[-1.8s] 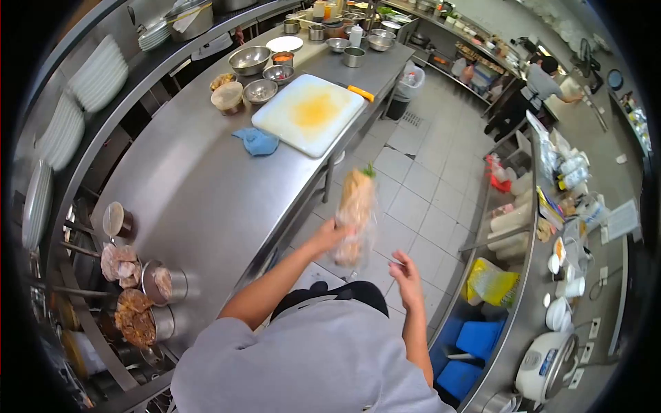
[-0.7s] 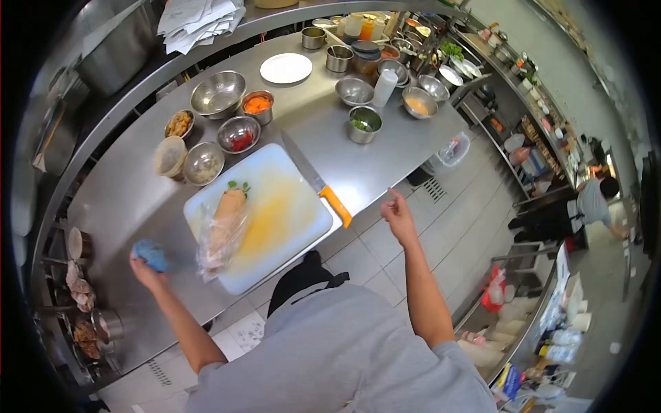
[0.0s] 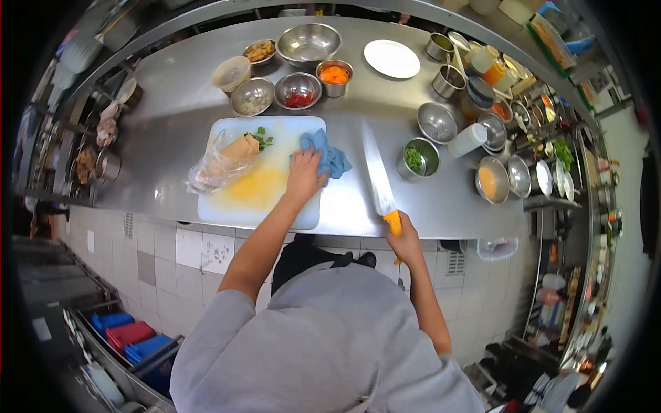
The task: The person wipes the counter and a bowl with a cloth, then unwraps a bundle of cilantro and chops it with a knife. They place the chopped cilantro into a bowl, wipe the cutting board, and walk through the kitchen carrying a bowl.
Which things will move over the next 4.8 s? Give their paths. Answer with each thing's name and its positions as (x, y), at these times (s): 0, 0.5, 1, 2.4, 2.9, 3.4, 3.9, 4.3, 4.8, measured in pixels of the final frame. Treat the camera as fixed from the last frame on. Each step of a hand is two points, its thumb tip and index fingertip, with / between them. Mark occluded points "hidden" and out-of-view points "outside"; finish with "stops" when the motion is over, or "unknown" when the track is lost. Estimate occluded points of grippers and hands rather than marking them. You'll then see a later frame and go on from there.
blue cloth: (326, 156) (334, 166) (362, 128) (360, 123) (370, 217) (329, 231) (466, 212) (465, 201) (491, 189)
knife with orange handle: (382, 191) (424, 202) (443, 206) (476, 236) (411, 212) (335, 175) stops
small straight-sided steel pot: (418, 159) (418, 159) (418, 159) (418, 159) (418, 159) (418, 159) (417, 159) (364, 138) (364, 138)
steel mixing bowl: (437, 122) (437, 122) (437, 122) (437, 122) (437, 122) (437, 122) (437, 122) (437, 122) (436, 147)
chopped green herbs: (413, 159) (413, 159) (413, 159) (413, 159) (413, 159) (413, 159) (413, 160) (362, 140) (362, 140)
left hand: (324, 170)/(321, 152) (316, 173)/(317, 157) (361, 125)/(354, 104) (376, 129)/(371, 111) (366, 233)/(378, 224) (332, 240)/(322, 219) (414, 179)/(412, 167) (413, 162)/(409, 143) (421, 151)/(417, 152)
right hand: (391, 233)/(397, 210) (432, 249)/(434, 226) (446, 257)/(451, 233) (470, 285)/(476, 265) (428, 256)/(430, 230) (359, 229)/(360, 203) (450, 223)/(464, 201) (455, 217)/(456, 200) (478, 196)/(490, 181)

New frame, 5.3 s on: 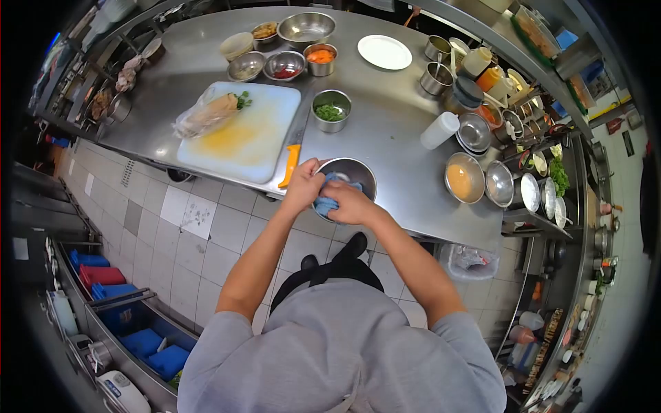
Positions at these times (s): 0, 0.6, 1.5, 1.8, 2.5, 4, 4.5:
blue cloth: (333, 195) (303, 205) (381, 129) (363, 194) (433, 208) (425, 204) (425, 204)
small straight-sided steel pot: (330, 110) (330, 110) (330, 110) (330, 110) (330, 110) (373, 101) (347, 154)
steel mixing bowl: (346, 186) (310, 193) (261, 268) (265, 249) (328, 173) (352, 129) (364, 111)
chopped green herbs: (328, 113) (328, 113) (328, 113) (328, 113) (328, 113) (351, 132) (359, 117)
left hand: (324, 175)/(318, 177) (292, 181)/(302, 167) (238, 273)/(238, 261) (240, 254)/(242, 243) (306, 175)/(299, 181) (339, 136)/(338, 136) (315, 113)/(316, 112)
right hand: (330, 214)/(322, 197) (310, 212)/(306, 199) (379, 112)/(378, 103) (361, 188)/(353, 186) (450, 217)/(455, 202) (391, 111)/(374, 114) (360, 170)/(359, 164)

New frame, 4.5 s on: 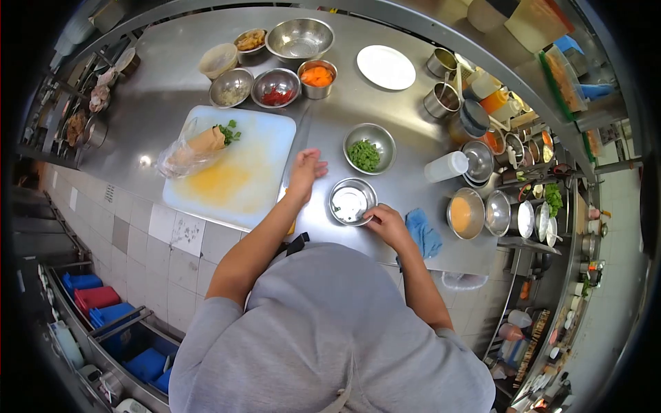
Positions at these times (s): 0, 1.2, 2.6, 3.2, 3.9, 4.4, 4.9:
cilantro bunch: (206, 145) (192, 154) (222, 147) (219, 149) (223, 158) (209, 148) (195, 134)
brown paper wrapper: (201, 147) (189, 154) (222, 147) (218, 149) (223, 158) (208, 148) (195, 134)
clear plastic bag: (183, 156) (144, 163) (81, 145) stops
small straight-sided steel pot: (352, 201) (321, 192) stops
left hand: (315, 154)/(316, 151) (170, 171)/(158, 145) (202, 175)/(204, 140) (208, 182)/(203, 150) (228, 152)/(234, 136) (217, 134)/(221, 126) (200, 119)/(199, 114)
right hand: (368, 222)/(367, 217) (191, 168)/(195, 146) (208, 161)/(212, 159) (208, 166)/(212, 165) (212, 171)/(219, 171) (207, 170)/(211, 168) (188, 172)/(191, 169)

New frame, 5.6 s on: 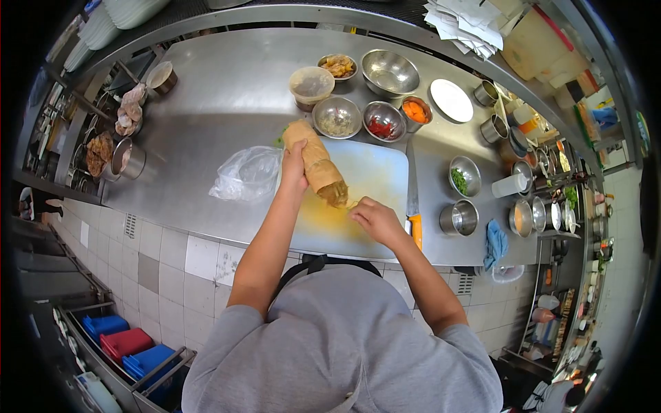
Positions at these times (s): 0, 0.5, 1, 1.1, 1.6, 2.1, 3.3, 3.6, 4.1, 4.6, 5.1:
cilantro bunch: (314, 162) (283, 151) (235, 167) (247, 173) (293, 181) stops
brown paper wrapper: (314, 162) (282, 149) (235, 165) (246, 170) (293, 181) stops
knife with orange handle: (413, 201) (413, 201) (413, 201) (413, 201) (413, 201) (413, 201) (413, 201) (413, 201) (414, 212) (407, 225) (391, 223)
cilantro sprig: hidden (353, 201) (379, 203) (391, 192) (380, 214) (360, 211) (358, 204) (357, 198) (363, 196) (373, 208) (365, 210)
left hand: (304, 140)/(303, 139) (265, 136)/(280, 131) (224, 147)/(227, 142) (240, 150)/(239, 143) (306, 169)/(294, 149) (366, 202)/(371, 196) (199, 200)/(193, 191) (310, 209)/(310, 202) (360, 208)/(359, 203) (362, 213)/(359, 207) (358, 218)/(356, 217)
right hand: (355, 217)/(354, 213) (367, 203)/(370, 203) (398, 198)/(399, 198) (400, 196)/(399, 196) (407, 201)/(405, 203) (375, 181)/(371, 173) (359, 213)/(358, 205) (354, 210)/(353, 205) (415, 239)/(424, 222) (413, 269)/(419, 245) (406, 261)/(407, 241)

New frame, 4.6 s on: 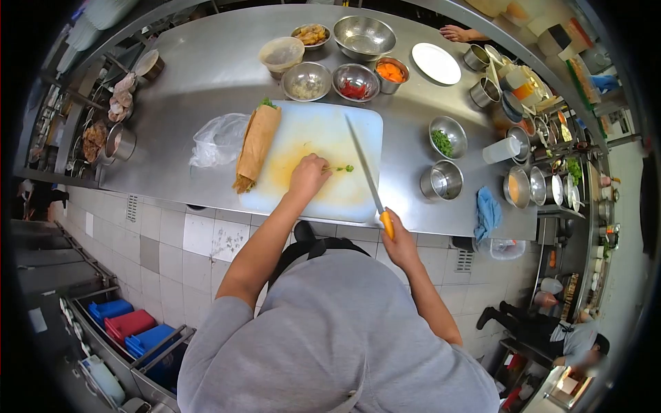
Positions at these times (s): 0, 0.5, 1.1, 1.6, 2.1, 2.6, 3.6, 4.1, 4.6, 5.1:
cilantro bunch: (257, 145) (257, 145) (257, 145) (257, 145) (257, 145) (257, 145) (251, 145) (227, 133) (212, 141) (203, 150)
brown paper wrapper: (257, 145) (257, 145) (257, 145) (257, 145) (257, 145) (257, 145) (250, 145) (227, 133) (211, 141) (202, 150)
clear plastic bag: (219, 140) (219, 140) (219, 140) (219, 140) (219, 140) (219, 140) (188, 168) (178, 147) (134, 165) (134, 165)
knife with orange handle: (370, 181) (356, 181) (380, 180) (397, 182) stops
left hand: (329, 173)/(326, 167) (325, 178)/(323, 177) (316, 184)/(315, 185) (341, 206)/(335, 204) (370, 216)/(370, 210) (278, 185)/(273, 176) (192, 177)/(185, 165) (191, 140)/(175, 132) (215, 158)/(196, 132) (200, 156)/(192, 139)
right hand: (383, 232)/(389, 206) (376, 223)/(378, 202) (390, 223)/(395, 204) (402, 207)/(410, 187) (548, 245)/(542, 239) (424, 289)/(421, 285) (236, 149)/(272, 123) (223, 138)/(237, 115) (208, 143)/(215, 135) (203, 142)/(212, 136)

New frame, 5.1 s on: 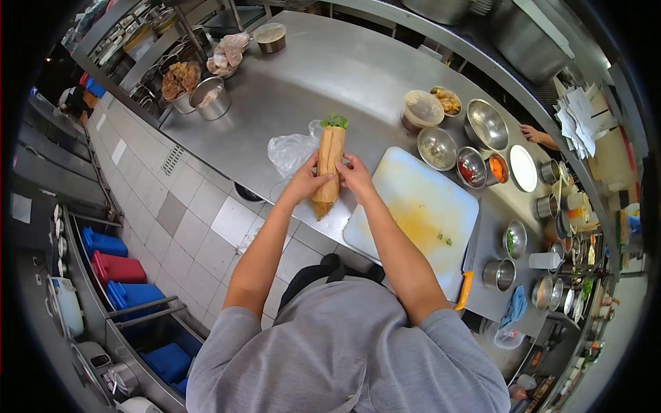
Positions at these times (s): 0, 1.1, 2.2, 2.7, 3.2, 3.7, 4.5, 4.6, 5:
cilantro bunch: (328, 166) (329, 165) (324, 157) (332, 153) (332, 150) (328, 144) (332, 143) (332, 144) (326, 142)
brown paper wrapper: (328, 166) (315, 165) (312, 172) (311, 163) stops
left hand: (333, 175)/(324, 151) (296, 156)/(287, 129) (278, 164)/(270, 143) (275, 155)/(270, 141) (324, 163)/(304, 148) (318, 161)/(300, 140) (330, 162)/(307, 143) (328, 165)/(307, 140) (315, 156)/(308, 149)
right hand: (337, 161)/(341, 157) (337, 169)/(358, 156) (350, 160)/(362, 147) (368, 165)/(375, 152) (372, 193)/(380, 176) (400, 232)/(407, 216) (400, 234)/(403, 221) (398, 235)/(400, 222) (409, 237)/(411, 225)

